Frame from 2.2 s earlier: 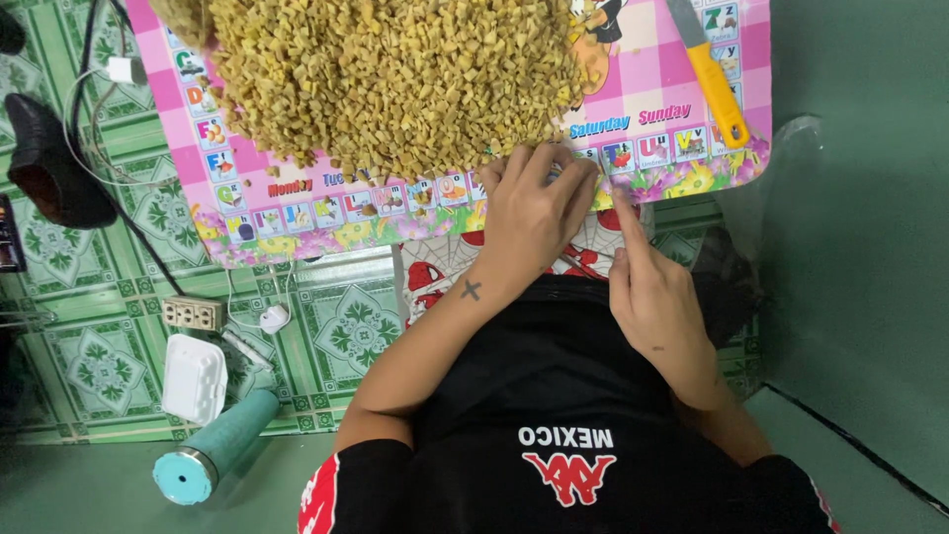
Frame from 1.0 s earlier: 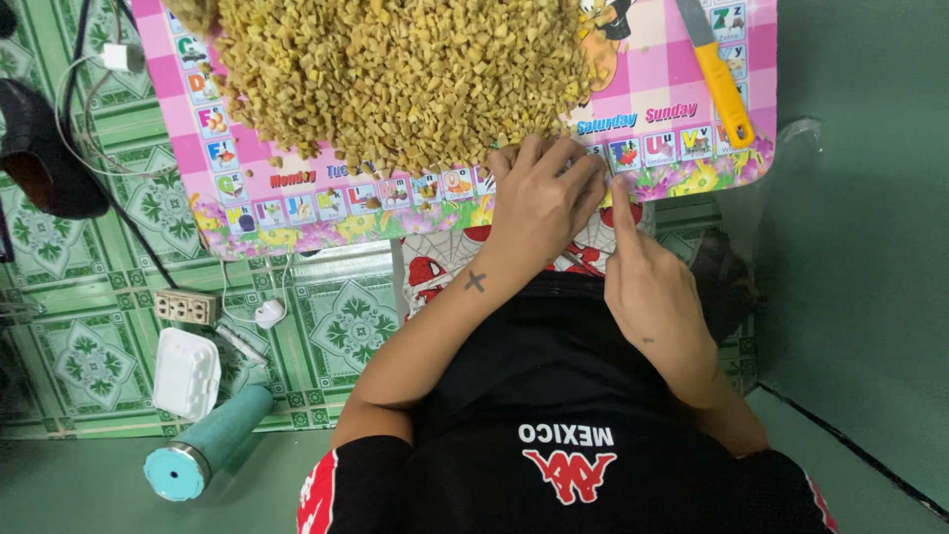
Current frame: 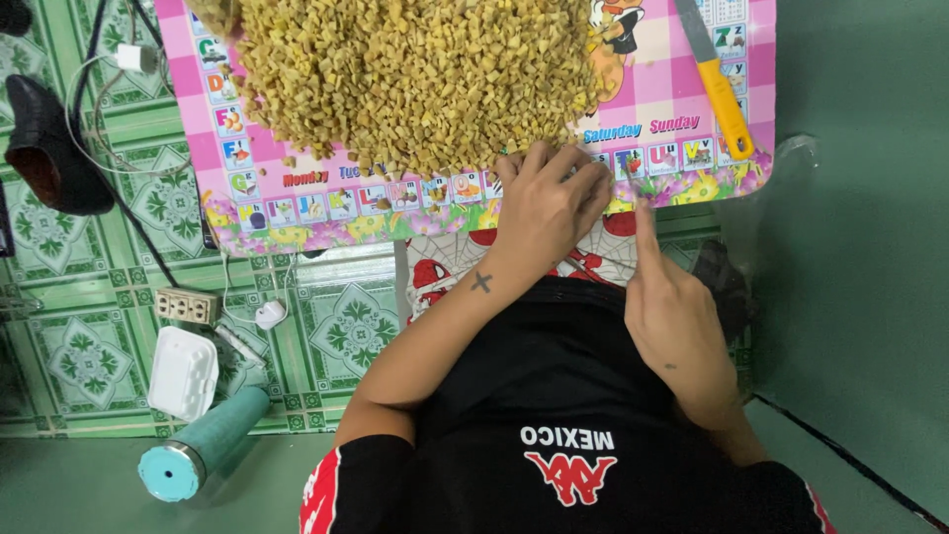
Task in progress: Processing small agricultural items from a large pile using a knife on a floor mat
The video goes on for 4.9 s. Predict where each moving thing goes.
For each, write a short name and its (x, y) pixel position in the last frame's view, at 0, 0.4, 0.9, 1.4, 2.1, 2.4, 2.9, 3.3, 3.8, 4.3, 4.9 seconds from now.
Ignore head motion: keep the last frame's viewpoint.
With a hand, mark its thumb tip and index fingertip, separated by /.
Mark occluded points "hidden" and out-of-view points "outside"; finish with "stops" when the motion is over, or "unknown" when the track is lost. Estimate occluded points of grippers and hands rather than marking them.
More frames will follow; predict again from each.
small thin paring knife: (639, 194) (625, 189) (622, 188) (627, 199) (627, 188) (628, 190) (626, 189) stops
right hand: (643, 274)/(637, 198) (635, 269)/(627, 196) (631, 264)/(623, 192) (637, 280)/(628, 203) (636, 264)/(629, 192) (638, 266)/(629, 193) (633, 265)/(624, 194) stops

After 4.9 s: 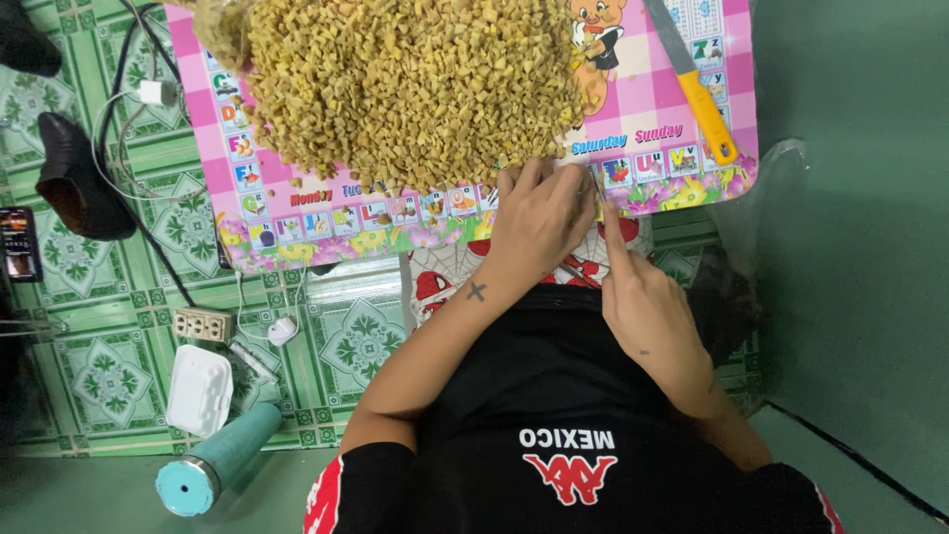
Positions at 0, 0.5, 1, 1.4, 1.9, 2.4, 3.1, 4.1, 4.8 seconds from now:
small thin paring knife: (605, 200) (606, 200) (617, 202) (648, 192) (654, 201) (621, 231) (609, 236) (614, 237) (595, 241)
left hand: (591, 188)/(582, 188) (590, 188)/(580, 179) (590, 195)/(608, 180) (600, 209)/(614, 186) (605, 212)/(595, 191) (360, 140)/(364, 110) (312, 69)/(303, 64) (338, 63)/(310, 23) (464, 47)/outside
right hand: (617, 273)/(607, 201) (615, 276)/(607, 206) (629, 260)/(614, 201) (650, 250)/(649, 193) (657, 258)/(661, 197) (623, 270)/(612, 232) (613, 272)/(599, 235) (622, 278)/(611, 242) (604, 281)/(592, 245)

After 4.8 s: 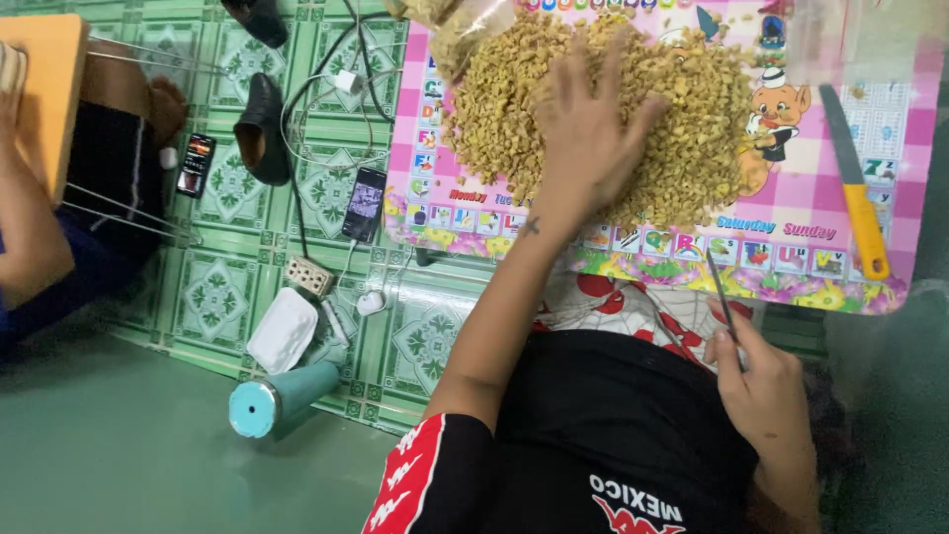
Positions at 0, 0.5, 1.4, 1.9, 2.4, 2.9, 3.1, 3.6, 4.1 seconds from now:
small thin paring knife: (722, 300) (732, 297) (732, 292) (750, 288) (762, 285) (757, 290) (755, 292) (760, 291) (752, 301)
left hand: (662, 100)/(620, 34) (580, 121)/(578, 69) (525, 127)/(523, 124) (696, 265)/(707, 246) (714, 262)/(718, 248) (648, 185)/(649, 162) (638, 170)/(633, 159) (631, 182)/(634, 169) (591, 157)/(590, 138)
right hand: (722, 338)/(717, 303) (731, 334)/(726, 298) (731, 330)/(725, 293) (744, 329)/(749, 297) (755, 328)/(755, 288) (752, 326)/(751, 286) (751, 328)/(749, 288) (753, 332)/(754, 290) (747, 340)/(745, 304)

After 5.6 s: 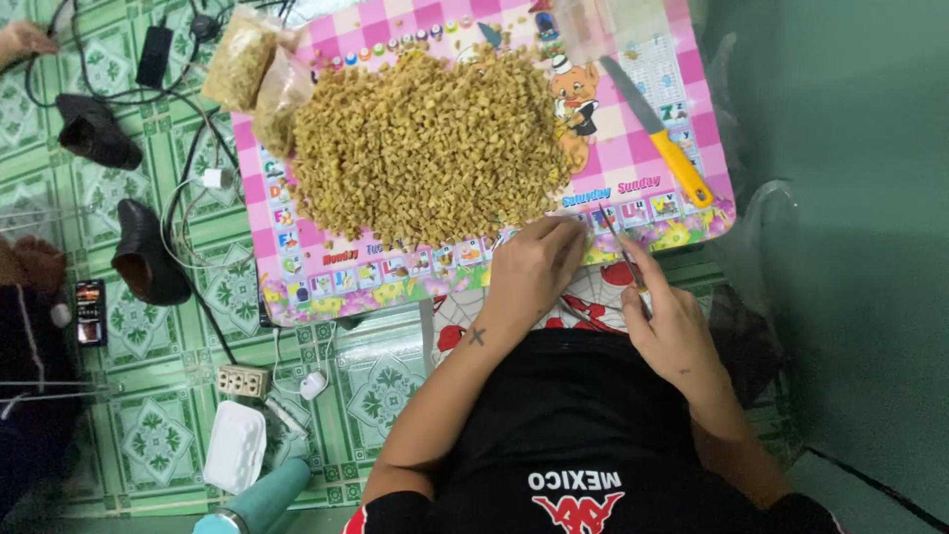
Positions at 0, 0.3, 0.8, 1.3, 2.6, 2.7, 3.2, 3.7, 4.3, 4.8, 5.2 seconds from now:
small thin paring knife: (623, 248) (626, 246) (632, 247) (619, 256) (603, 253) (603, 254) (598, 249) (598, 252) (595, 250) (591, 245) (599, 260)
right hand: (630, 296)/(621, 239) (632, 296)/(626, 237) (636, 302)/(625, 244) (640, 320)/(617, 258) (621, 318)/(604, 253) (623, 319)/(604, 256) (613, 322)/(600, 255) (614, 318)/(599, 253) (612, 320)/(598, 256) (604, 316)/(592, 248) (616, 335)/(603, 265)

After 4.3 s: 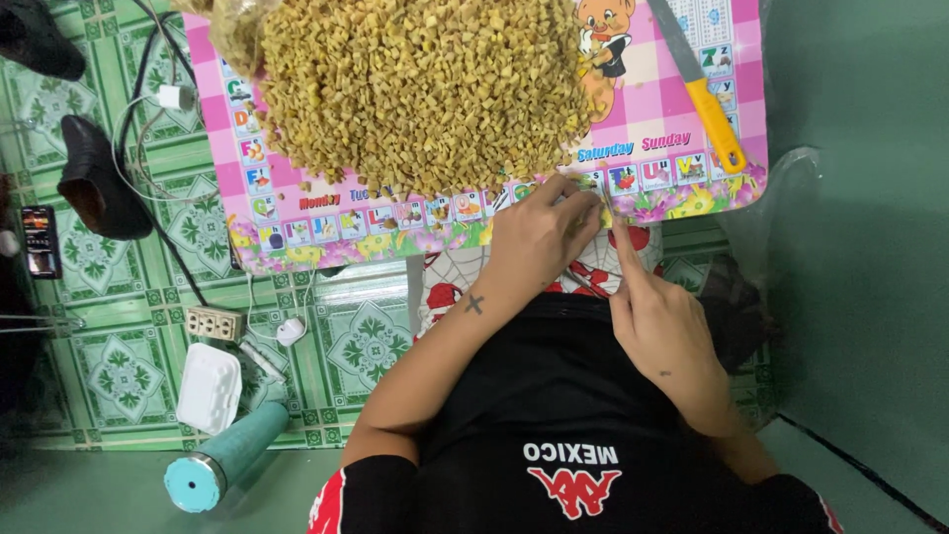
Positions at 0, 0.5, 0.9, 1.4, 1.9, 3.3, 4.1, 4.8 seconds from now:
small thin paring knife: (612, 211) (607, 205) (616, 221) (645, 212) (669, 208) (611, 205) (591, 216) (588, 220)
left hand: (593, 218)/(593, 206) (593, 214)/(593, 204) (595, 215)/(591, 202) (600, 213)/(601, 196) (601, 179)/(608, 172) (571, 216)/(570, 205) (569, 217)/(567, 212) (566, 215)/(565, 212)
right hand: (625, 289)/(616, 217) (616, 284)/(608, 208) (628, 304)/(619, 228) (646, 292)/(643, 216) (668, 287)/(666, 213) (628, 282)/(615, 208) (606, 292)/(592, 218) (600, 297)/(588, 224)

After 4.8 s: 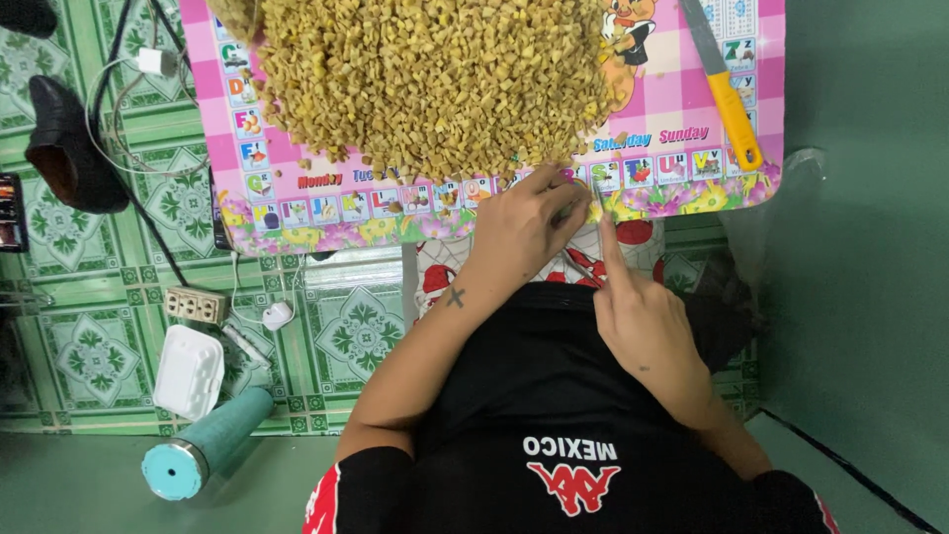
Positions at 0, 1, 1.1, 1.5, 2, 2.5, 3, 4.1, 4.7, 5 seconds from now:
right hand: (611, 291)/(603, 215) (604, 280)/(599, 205) (602, 277)/(598, 203) (609, 290)/(602, 217) (610, 281)/(607, 206) (602, 278)/(599, 204) (595, 276)/(594, 202) (609, 285)/(606, 211) (606, 279)/(600, 206) (604, 277)/(597, 206)

